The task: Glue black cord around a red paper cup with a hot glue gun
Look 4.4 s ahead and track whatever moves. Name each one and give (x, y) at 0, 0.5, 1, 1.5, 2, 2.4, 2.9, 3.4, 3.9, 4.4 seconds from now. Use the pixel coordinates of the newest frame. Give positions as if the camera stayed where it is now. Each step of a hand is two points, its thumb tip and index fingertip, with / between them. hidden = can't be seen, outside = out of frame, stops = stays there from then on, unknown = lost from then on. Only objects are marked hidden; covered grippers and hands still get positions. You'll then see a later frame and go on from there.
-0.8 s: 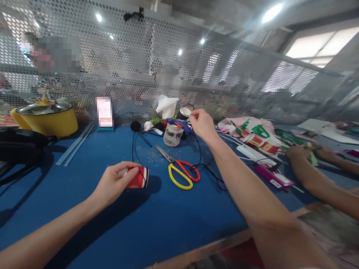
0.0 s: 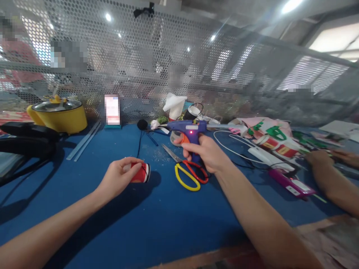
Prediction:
blue hot glue gun: (191, 132) (172, 165) (172, 170) (171, 172) (170, 166) (170, 166) (171, 169) (171, 171) (170, 165) (169, 165)
right hand: (181, 144)/(178, 142) (168, 176)/(173, 184) (168, 179)/(181, 192) (170, 181)/(180, 191) (169, 175)/(176, 188) (169, 175)/(178, 186) (170, 177)/(183, 192) (170, 180)/(177, 189) (168, 174)/(176, 186) (167, 174)/(175, 185)

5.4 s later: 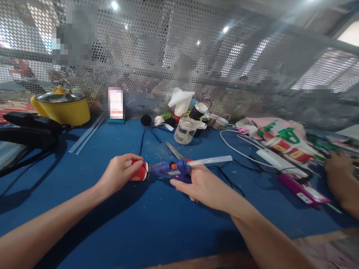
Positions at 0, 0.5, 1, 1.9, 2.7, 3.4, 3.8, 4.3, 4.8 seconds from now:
blue hot glue gun: (174, 170) (173, 161) (175, 167) (177, 157) (193, 120) (196, 120) stops
black cord: (141, 146) (142, 146) (142, 146) (140, 145) (138, 142) (151, 158) (156, 155) (156, 157) (155, 160)
right hand: (173, 179)/(180, 191) (170, 171)/(177, 182) (172, 178)/(179, 189) (172, 169)/(179, 175) (194, 114)/(192, 124) (149, 144)/(147, 148) (155, 137)/(154, 143) (152, 143)/(153, 150) (150, 147)/(152, 155)

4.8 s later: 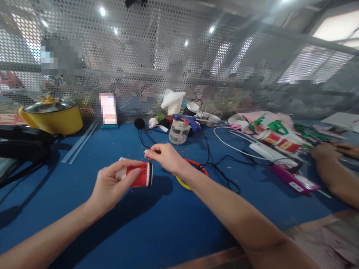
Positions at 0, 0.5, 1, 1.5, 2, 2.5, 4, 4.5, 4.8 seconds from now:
red paper cup: (137, 174) (134, 173) (132, 168) (133, 169) (137, 171) (135, 175) (134, 171) (130, 169) (132, 172)
blue hot glue gun: (188, 121) (188, 121) (188, 121) (188, 121) (188, 121) (188, 121) (187, 119) (174, 144) (171, 167)
black cord: (150, 164) (148, 164) (143, 160) (143, 158) (146, 160) (143, 160) (135, 145) stops
left hand: (139, 169)/(142, 166) (136, 160)/(137, 157) (135, 159)/(134, 155) (137, 160)/(136, 157) (142, 171)/(145, 167) (138, 164)/(139, 155) (137, 168)/(140, 167) (134, 161)/(135, 163) (135, 164)/(136, 165)
right hand: (145, 151)/(147, 159) (144, 155)/(148, 163) (147, 167)/(145, 170) (152, 163)/(147, 165) (150, 157)/(152, 168) (148, 164)/(152, 172) (184, 120)/(186, 125) (169, 158)/(167, 160) (166, 177)/(167, 181)

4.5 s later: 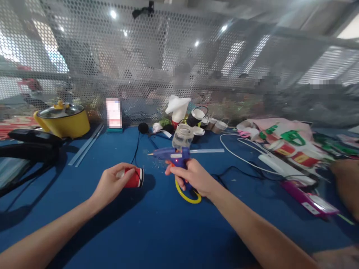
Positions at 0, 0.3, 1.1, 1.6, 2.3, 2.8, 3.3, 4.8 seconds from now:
blue hot glue gun: (176, 156) (172, 179) (169, 187) (170, 189) (170, 184) (168, 179) (167, 178) (169, 188)
right hand: (170, 169)/(168, 171) (166, 188)/(167, 191) (167, 194)/(170, 197) (167, 194)/(171, 198) (166, 190)/(172, 198) (163, 187)/(166, 191) (163, 187)/(165, 192) (166, 196)/(173, 203)

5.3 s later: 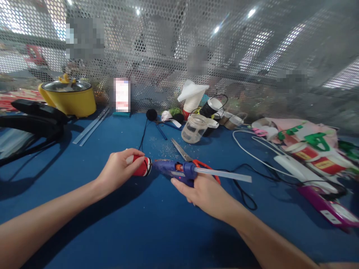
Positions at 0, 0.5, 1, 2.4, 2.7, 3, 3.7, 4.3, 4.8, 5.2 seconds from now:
red paper cup: (139, 166) (139, 166) (139, 165) (139, 165) (139, 165) (139, 165) (139, 163) (145, 169) (142, 170) (145, 173)
blue hot glue gun: (179, 170) (175, 164) (177, 173) (177, 164) (174, 161) (187, 144) (206, 119) stops
black cord: (144, 137) (144, 138) (143, 138) (143, 138) (143, 138) (143, 138) (142, 137) (153, 156) (159, 156) (160, 158)
left hand: (144, 158)/(144, 158) (144, 158)/(145, 158) (143, 156)/(143, 157) (144, 158)/(144, 158) (144, 157)/(144, 157) (144, 157)/(143, 157) (143, 156)/(144, 156) (148, 170)/(153, 165) (149, 157)/(148, 159) (152, 162)/(151, 163)
right hand: (173, 179)/(175, 183) (171, 172)/(172, 176) (173, 180)/(177, 189) (173, 173)/(176, 180) (169, 170)/(178, 180) (181, 155)/(185, 155) (209, 108)/(210, 123) (146, 148)/(143, 153) (160, 138)/(160, 145) (159, 139)/(160, 147)

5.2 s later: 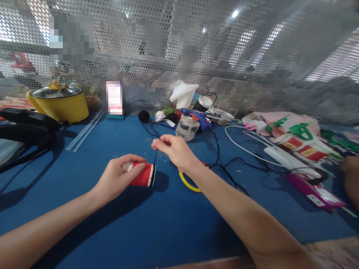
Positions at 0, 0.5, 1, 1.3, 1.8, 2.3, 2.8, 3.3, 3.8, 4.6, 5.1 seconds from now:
red paper cup: (141, 174) (142, 175) (142, 173) (141, 172) (140, 171) (139, 172) (137, 165) (140, 165) (139, 175) (137, 172) (135, 169)
blue hot glue gun: (196, 117) (196, 117) (196, 117) (196, 117) (196, 117) (196, 117) (196, 117) (196, 117) (196, 117) (195, 119) (203, 111)
black cord: (155, 158) (155, 160) (154, 162) (154, 162) (153, 162) (153, 162) (148, 148) (152, 151) (143, 150) (138, 144) (136, 142)
left hand: (147, 163)/(146, 164) (146, 166)/(148, 165) (144, 167)/(148, 164) (142, 167)/(146, 164) (142, 165)/(144, 162) (141, 165)/(143, 162) (139, 165)/(142, 161) (145, 165)/(142, 146) (147, 165)/(149, 161) (143, 164)/(145, 165) (141, 160)/(143, 163)
right hand: (153, 140)/(155, 147) (151, 145)/(153, 152) (148, 150)/(151, 158) (147, 153)/(151, 160) (146, 154)/(153, 162) (146, 154)/(153, 162) (155, 144)/(157, 152) (154, 157)/(157, 164) (154, 150)/(142, 152) (190, 116)/(195, 125) (193, 127)/(189, 123)

